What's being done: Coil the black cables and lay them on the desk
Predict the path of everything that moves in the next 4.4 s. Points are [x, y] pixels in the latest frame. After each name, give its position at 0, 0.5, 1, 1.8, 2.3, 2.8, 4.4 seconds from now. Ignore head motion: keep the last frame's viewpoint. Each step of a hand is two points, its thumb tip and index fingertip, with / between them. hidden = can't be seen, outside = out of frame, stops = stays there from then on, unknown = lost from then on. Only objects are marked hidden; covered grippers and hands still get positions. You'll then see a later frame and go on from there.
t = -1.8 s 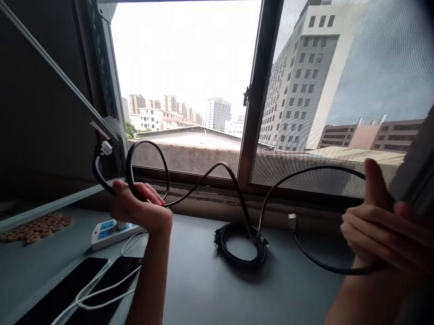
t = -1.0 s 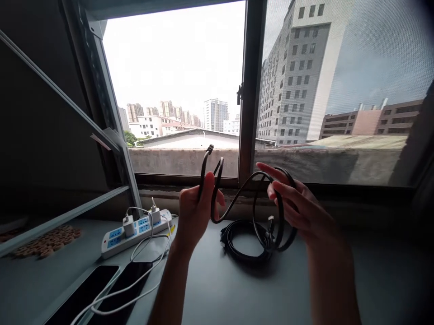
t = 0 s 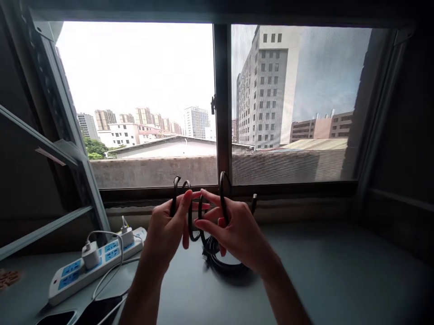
short black cable: [202, 208] [190, 209] [193, 205] [235, 195] [230, 215] [239, 219] [219, 207]
left hand: [194, 193]/[199, 198] [163, 184]/[166, 179] [194, 190]/[196, 182] [193, 225]/[215, 246] [206, 218]/[192, 174] [219, 221]/[213, 182] [214, 206]/[217, 226]
right hand: [193, 225]/[197, 190] [216, 197]/[220, 175] [186, 245]/[184, 204] [236, 186]/[237, 174] [218, 247]/[205, 228] [277, 277]/[259, 246] [228, 207]/[252, 229]

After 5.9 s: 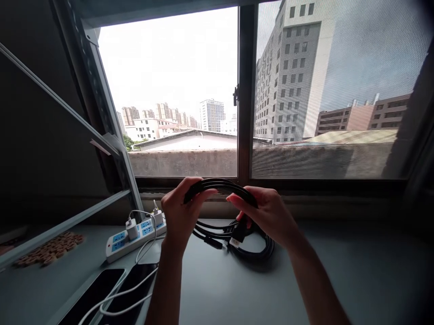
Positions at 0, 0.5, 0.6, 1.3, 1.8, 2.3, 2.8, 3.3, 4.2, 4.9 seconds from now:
short black cable: [220, 208] [217, 205] [216, 203] [229, 209] [250, 213] [256, 232] [256, 234] [256, 235] [252, 234] [252, 234]
left hand: [211, 188]/[205, 187] [207, 175]/[197, 198] [204, 175]/[195, 198] [228, 182]/[213, 205] [233, 214]/[232, 214] [239, 227]/[231, 213] [250, 233]/[243, 220] [239, 240]/[235, 226] [249, 257]/[245, 237] [215, 241]/[214, 233]
right hand: [231, 201]/[232, 206] [236, 205]/[232, 174] [239, 203]/[231, 170] [243, 195]/[238, 183] [262, 201]/[257, 195] [258, 218]/[260, 215] [260, 218]/[263, 218] [274, 227]/[273, 226] [269, 251]/[267, 228] [295, 244]/[293, 233]

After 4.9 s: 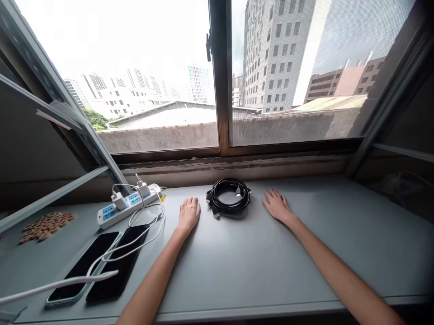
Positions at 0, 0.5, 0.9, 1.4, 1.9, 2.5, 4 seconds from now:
left hand: [198, 203]/[198, 198] [198, 206]/[198, 199] [199, 206]/[198, 200] [199, 207]/[198, 200] [199, 207]/[198, 200] [200, 208]/[198, 200] [208, 207]/[210, 203]

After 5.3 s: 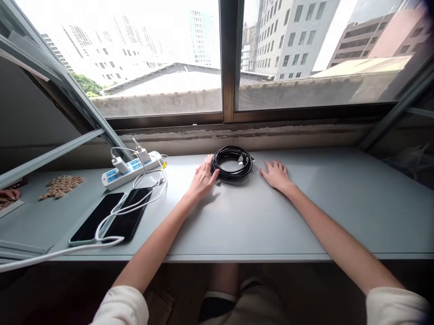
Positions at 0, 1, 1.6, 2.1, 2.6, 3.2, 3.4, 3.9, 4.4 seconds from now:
short black cable: [233, 161] [230, 163] [216, 168] [189, 162] [187, 161] [173, 161] [167, 158] [178, 161] [172, 159]
long black coiled cable: [233, 167] [230, 168] [211, 173] [185, 166] stops
left hand: [217, 169]/[212, 155] [238, 183]/[230, 177] [228, 186]/[221, 184] [203, 172]/[196, 174] [203, 169]/[198, 165] [191, 155]/[193, 156] [176, 149]/[181, 151] [200, 150]/[193, 152] [175, 134]/[169, 139]

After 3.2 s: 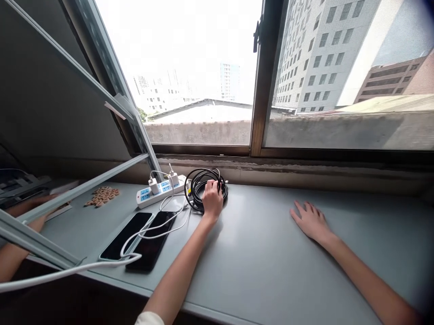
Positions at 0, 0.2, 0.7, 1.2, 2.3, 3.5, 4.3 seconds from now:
short black cable: [202, 188] [198, 184] [208, 189] [201, 185] [215, 184] [274, 203] [265, 223]
left hand: [221, 185]/[221, 185] [208, 178]/[211, 179] [230, 181]/[222, 182] [208, 163]/[202, 166] [220, 166]/[213, 168] [271, 186]/[269, 181] [235, 169]/[229, 171]
right hand: [293, 210]/[296, 202] [292, 210]/[295, 202] [291, 209]/[294, 201] [291, 210]/[295, 201] [292, 211]/[296, 202] [307, 191]/[277, 200] [283, 204]/[294, 225]

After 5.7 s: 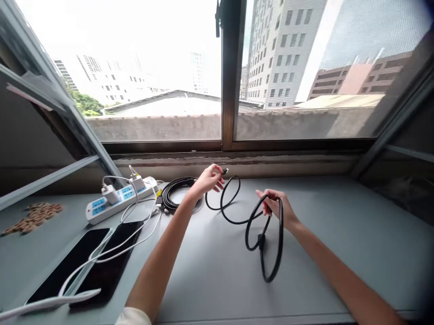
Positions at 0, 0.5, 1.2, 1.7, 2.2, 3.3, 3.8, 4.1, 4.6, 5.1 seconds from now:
short black cable: [251, 218] [257, 216] [249, 195] [255, 196] [248, 172] [256, 166] [255, 164] [250, 169] [232, 179] [250, 165]
left hand: [224, 174]/[224, 174] [246, 182]/[246, 177] [172, 140]/[176, 136] [191, 140]/[195, 137] [138, 135]/[128, 132] [242, 177]/[242, 184] [237, 167]/[219, 129] [233, 154]/[229, 145] [234, 159]/[226, 173] [229, 161]/[228, 177]
right hand: [258, 191]/[267, 205] [258, 201]/[259, 188] [284, 177]/[275, 180] [287, 187]/[279, 178] [320, 172]/[291, 168] [264, 115]/[251, 124] [256, 175]/[252, 187] [256, 176]/[263, 184] [231, 168]/[239, 173] [253, 139]/[251, 145]

